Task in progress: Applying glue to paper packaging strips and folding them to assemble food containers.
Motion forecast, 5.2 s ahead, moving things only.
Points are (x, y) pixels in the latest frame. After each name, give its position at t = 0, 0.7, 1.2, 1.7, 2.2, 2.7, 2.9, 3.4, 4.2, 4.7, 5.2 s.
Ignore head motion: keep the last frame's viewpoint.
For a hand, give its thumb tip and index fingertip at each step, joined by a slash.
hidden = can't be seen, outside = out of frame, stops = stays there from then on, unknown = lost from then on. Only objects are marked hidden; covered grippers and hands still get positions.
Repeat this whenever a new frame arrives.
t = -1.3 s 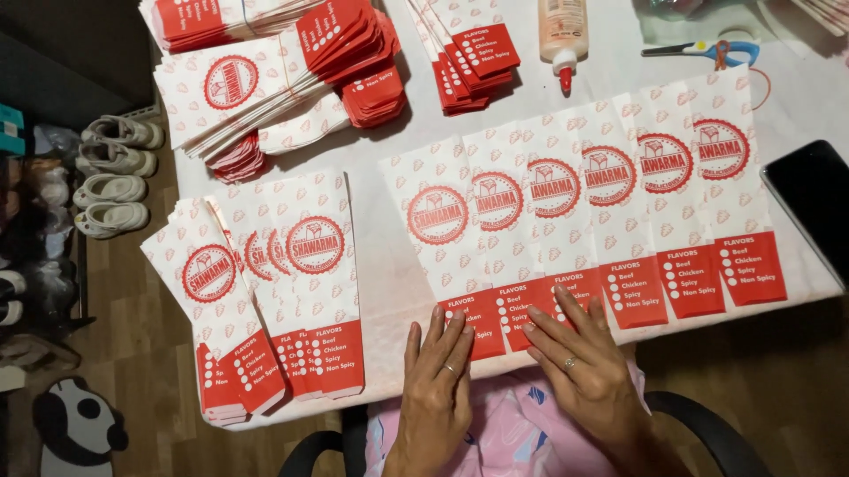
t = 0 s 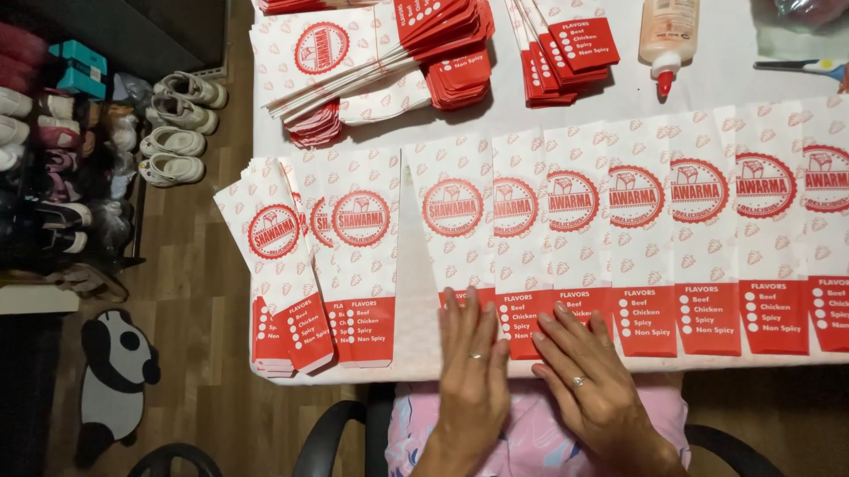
red and white shawarma paper sleeve: (458, 246) (460, 252) (460, 254) (464, 254) (474, 252) stops
red and white shawarma paper sleeve: (362, 256) (362, 256) (362, 256) (362, 256) (417, 248) (418, 248) (418, 248) (417, 252) (414, 260) stops
left hand: (498, 343)/(489, 306) (471, 377)/(468, 357) (465, 363)/(465, 356) (419, 352)/(425, 327) (470, 340)/(439, 297) (421, 359)/(424, 330) (434, 371)/(428, 338) (426, 374)/(422, 342) (417, 376)/(415, 363) (417, 362)/(412, 350) (379, 339)/(354, 317)
right hand: (539, 367)/(535, 336) (489, 376)/(484, 357) (488, 363)/(487, 360) (502, 364)/(482, 346) (499, 366)/(476, 341) (499, 375)/(485, 352) (481, 379)/(473, 352) (464, 378)/(455, 352) (436, 379)/(434, 367) (436, 368)/(432, 359) (442, 371)/(428, 348)

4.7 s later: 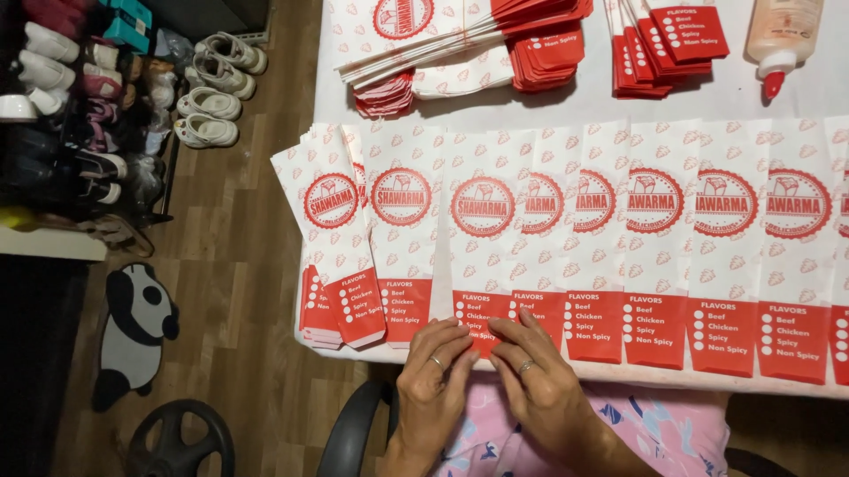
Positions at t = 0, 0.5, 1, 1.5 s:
red and white shawarma paper sleeve: (403, 236) (403, 244) (420, 246) (425, 248)
left hand: (475, 350)/(471, 337) (432, 322)/(411, 297) (445, 340)/(443, 307) (442, 342)/(447, 309)

